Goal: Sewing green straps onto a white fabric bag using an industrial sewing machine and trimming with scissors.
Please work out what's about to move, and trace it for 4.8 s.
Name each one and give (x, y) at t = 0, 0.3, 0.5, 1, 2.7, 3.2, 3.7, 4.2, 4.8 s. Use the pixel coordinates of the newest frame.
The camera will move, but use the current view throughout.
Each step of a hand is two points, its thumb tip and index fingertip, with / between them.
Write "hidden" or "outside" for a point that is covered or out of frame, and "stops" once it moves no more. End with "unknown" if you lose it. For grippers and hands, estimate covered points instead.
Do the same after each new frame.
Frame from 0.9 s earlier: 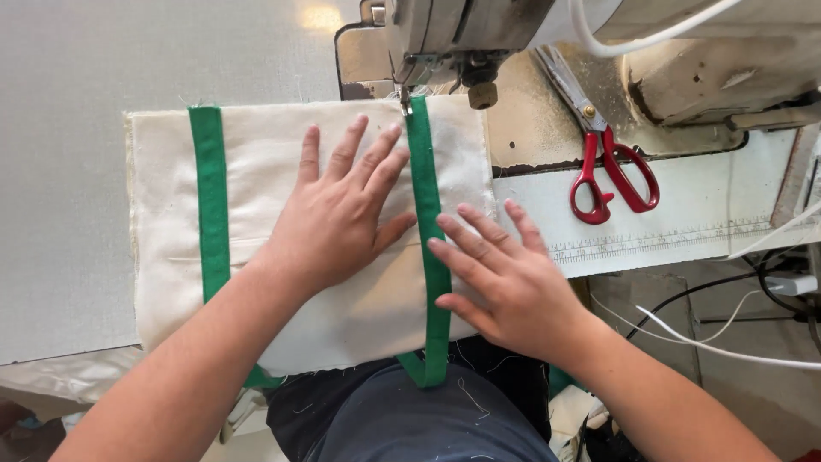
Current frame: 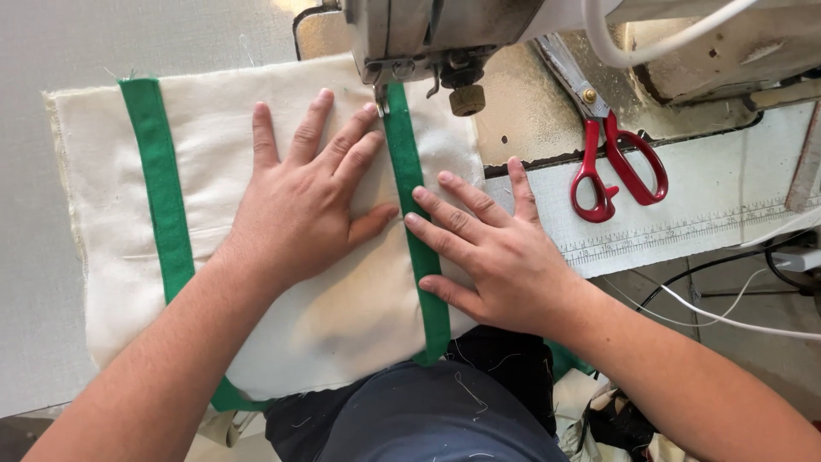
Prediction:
white fabric bag with green straps: (276, 231) (268, 210) (264, 187) (259, 145) (264, 145) (257, 137) (43, 105) outside (30, 93)
left hand: (397, 213)/(375, 133) (390, 185)/(369, 104) (386, 161)/(362, 82) (379, 118)/(355, 51) (424, 118)/(348, 38) (426, 120)/(337, 45) (236, 97)/(152, 9) (145, 77)/(131, 33) (188, 264)/(194, 167)
right hand: (419, 285)/(405, 220) (413, 260)/(399, 193) (408, 241)/(394, 168) (401, 209)/(388, 131) unknown

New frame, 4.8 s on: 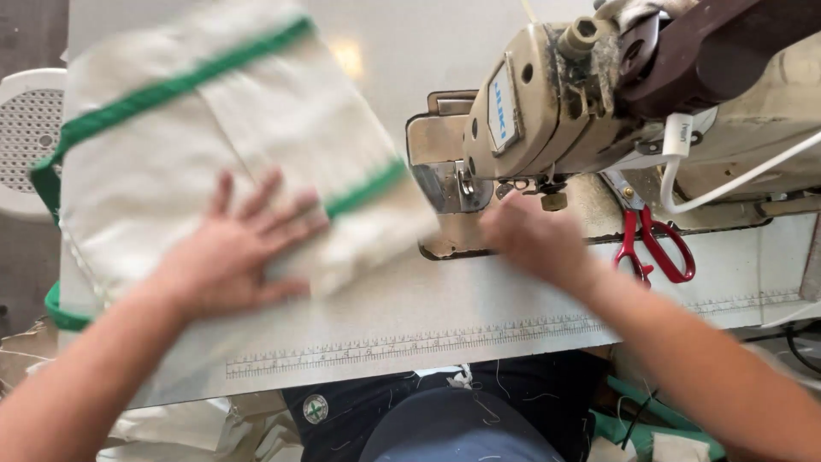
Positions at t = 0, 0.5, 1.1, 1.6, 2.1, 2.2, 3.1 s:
white fabric bag with green straps: (231, 160) (283, 239) (278, 275) (287, 273) (294, 269) (295, 267) (305, 276)
red-handled scissors: (636, 216) (636, 216) (637, 222) (635, 374) (517, 378) (514, 380) (533, 401)
left hand: (302, 292)/(323, 218) (449, 338)/(428, 257) (466, 336)/(437, 257) (468, 345)/(437, 261) (470, 361)/(440, 270) (471, 360)/(439, 271) (469, 366)/(441, 279)
right hand: (512, 206)/(501, 211) (489, 281)/(491, 231) (657, 271)/(656, 247) (631, 409)/(640, 436) (519, 430)/(536, 436) (511, 427)/(526, 433) (543, 440)/(539, 457)

